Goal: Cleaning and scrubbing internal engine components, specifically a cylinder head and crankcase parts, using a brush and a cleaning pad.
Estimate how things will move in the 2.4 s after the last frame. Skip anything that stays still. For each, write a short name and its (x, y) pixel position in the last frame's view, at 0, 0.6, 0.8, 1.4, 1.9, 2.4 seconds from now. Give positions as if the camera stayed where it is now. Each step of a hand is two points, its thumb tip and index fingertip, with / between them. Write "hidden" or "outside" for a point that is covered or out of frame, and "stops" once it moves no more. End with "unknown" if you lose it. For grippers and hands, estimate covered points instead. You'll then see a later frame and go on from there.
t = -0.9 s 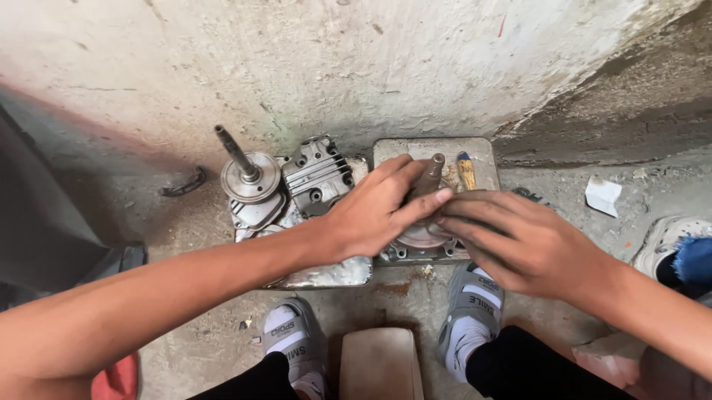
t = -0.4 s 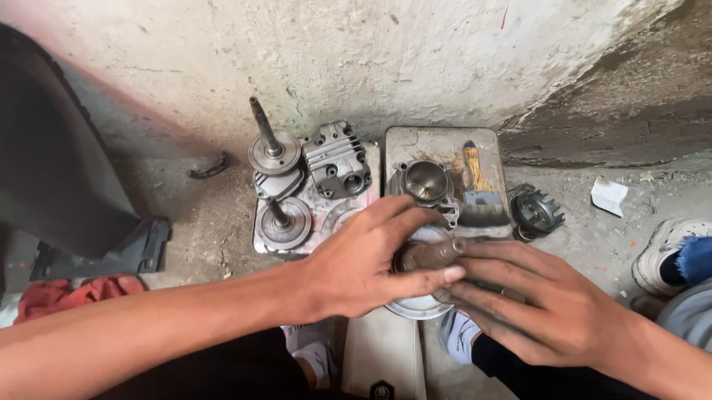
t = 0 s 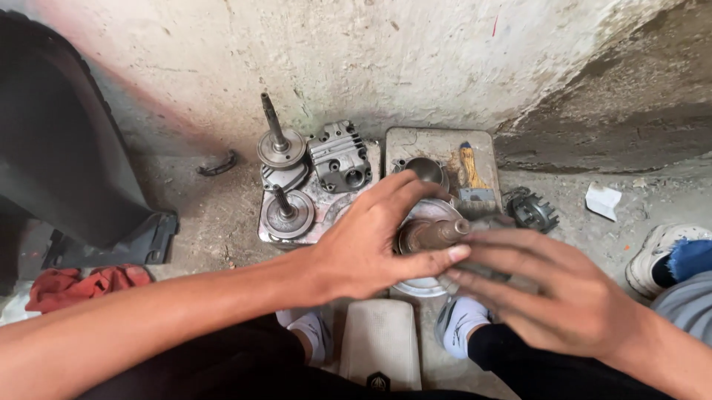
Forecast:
metal pulley with shaft: (423, 242) (429, 260) (428, 255) (425, 236) (430, 238) (438, 203)
dark gray cleaning pad: (481, 253) (489, 244) (484, 235) (488, 224) (493, 232) (538, 171)
left hand: (456, 260)/(435, 192) (451, 290)/(444, 206) (440, 294)/(442, 201) (448, 259)/(443, 190) (448, 274)/(452, 186) (462, 221)/(442, 151)
right hand: (484, 300)/(460, 271) (501, 293)/(483, 269) (481, 282)/(473, 263) (480, 279)/(467, 265) (492, 293)/(472, 272) (522, 169)/(513, 151)

